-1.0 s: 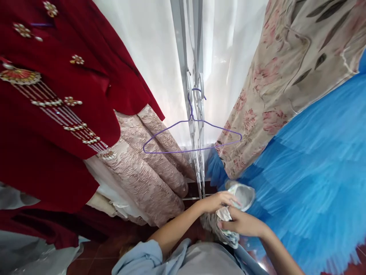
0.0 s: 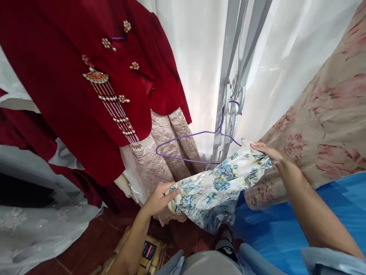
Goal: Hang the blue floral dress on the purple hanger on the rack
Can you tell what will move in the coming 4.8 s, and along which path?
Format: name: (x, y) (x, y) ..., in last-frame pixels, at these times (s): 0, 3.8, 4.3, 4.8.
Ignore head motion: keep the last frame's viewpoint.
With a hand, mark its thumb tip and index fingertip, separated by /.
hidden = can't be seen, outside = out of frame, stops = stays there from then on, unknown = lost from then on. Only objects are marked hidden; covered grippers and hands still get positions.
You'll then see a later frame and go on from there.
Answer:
white dress with blue floral print: (217, 189) (214, 183) (213, 179) (221, 181)

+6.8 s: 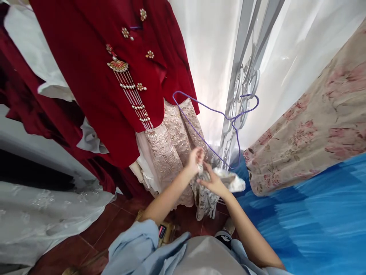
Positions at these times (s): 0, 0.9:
white dress with blue floral print: (212, 189) (241, 216)
left hand: (200, 146)/(200, 152) (207, 207)/(210, 208)
right hand: (198, 181)/(199, 166) (262, 188)/(263, 196)

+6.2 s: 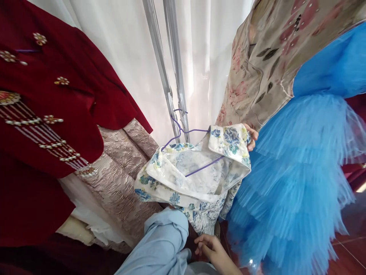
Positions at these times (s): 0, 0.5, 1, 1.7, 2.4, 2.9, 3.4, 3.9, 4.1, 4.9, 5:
white dress with blue floral print: hidden (188, 187) (183, 189) (190, 179) (192, 189) (192, 185) (188, 188) (188, 190) (186, 184) (198, 175) (201, 173)
right hand: (198, 241)/(194, 245) (198, 200)/(201, 200) (186, 217)/(192, 222) (181, 191)/(182, 199) (184, 154)/(186, 159) (187, 155)/(188, 155) (183, 155)/(186, 159) (186, 165)/(188, 169) (189, 191)/(193, 198) (161, 197)/(163, 174) (159, 199)/(159, 177)

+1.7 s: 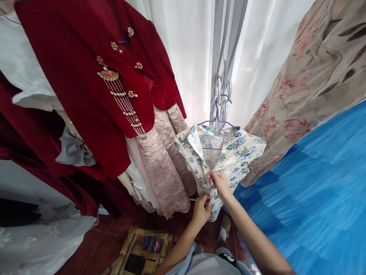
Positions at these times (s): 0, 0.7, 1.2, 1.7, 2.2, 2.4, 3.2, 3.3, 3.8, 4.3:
white dress with blue floral print: (217, 164) (220, 172) (222, 167) (219, 168) (219, 170) (216, 165) (226, 163) (228, 162) (221, 167) (215, 220)
left hand: (210, 203)/(212, 204) (209, 180)/(210, 179) (217, 137)/(219, 132) (217, 138)/(225, 137) (215, 125)/(223, 121) (204, 120)/(210, 116) (178, 152)/(178, 150) (181, 157)/(180, 156) (191, 176)/(189, 172) (211, 204)/(215, 192)
right hand: (209, 171)/(209, 178) (220, 138)/(220, 143) (222, 140)/(223, 140) (221, 138)/(221, 143) (217, 150)/(218, 154) (213, 175)/(217, 182) (191, 172)/(194, 154) (188, 173)/(190, 155) (201, 186)/(197, 175) (218, 207)/(218, 206)

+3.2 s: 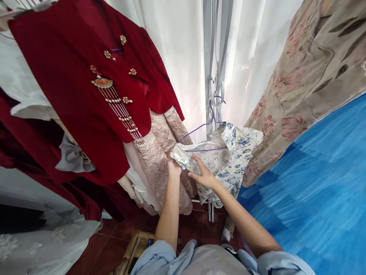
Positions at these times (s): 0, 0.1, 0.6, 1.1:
white dress with blue floral print: (224, 164) (227, 163) (220, 168) (214, 223)
left hand: (176, 154)/(177, 153) (180, 159)/(179, 158) (190, 178)/(188, 175) (211, 206)/(215, 194)
right hand: (190, 175)/(192, 156) (187, 176)/(189, 158) (201, 189)/(196, 177) (217, 210)/(217, 209)

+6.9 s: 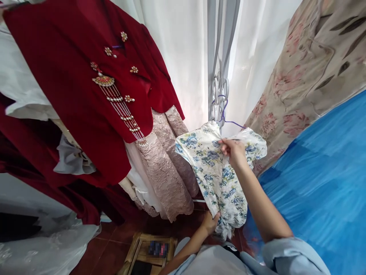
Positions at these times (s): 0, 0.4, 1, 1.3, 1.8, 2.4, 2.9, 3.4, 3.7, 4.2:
white dress with blue floral print: (220, 174) (220, 170) (220, 158) (221, 156) (216, 155) (220, 193) (248, 207) (242, 176) (226, 170) (210, 152)
left hand: (222, 214)/(222, 209) (212, 205)/(210, 198) (227, 134)/(226, 137) (231, 125)/(232, 128) (184, 104)/(183, 110) (208, 153)/(209, 160) (218, 223)/(216, 223) (205, 198)/(200, 195) (186, 177)/(189, 179) (170, 113)/(175, 110)
right hand: (223, 139)/(219, 143) (221, 126)/(217, 130) (222, 135)/(221, 146) (221, 136)/(221, 146) (211, 169)/(209, 176) (200, 185)/(202, 186) (261, 174)/(266, 182) (258, 140)/(258, 142) (240, 134)/(237, 133) (239, 135)/(238, 137)

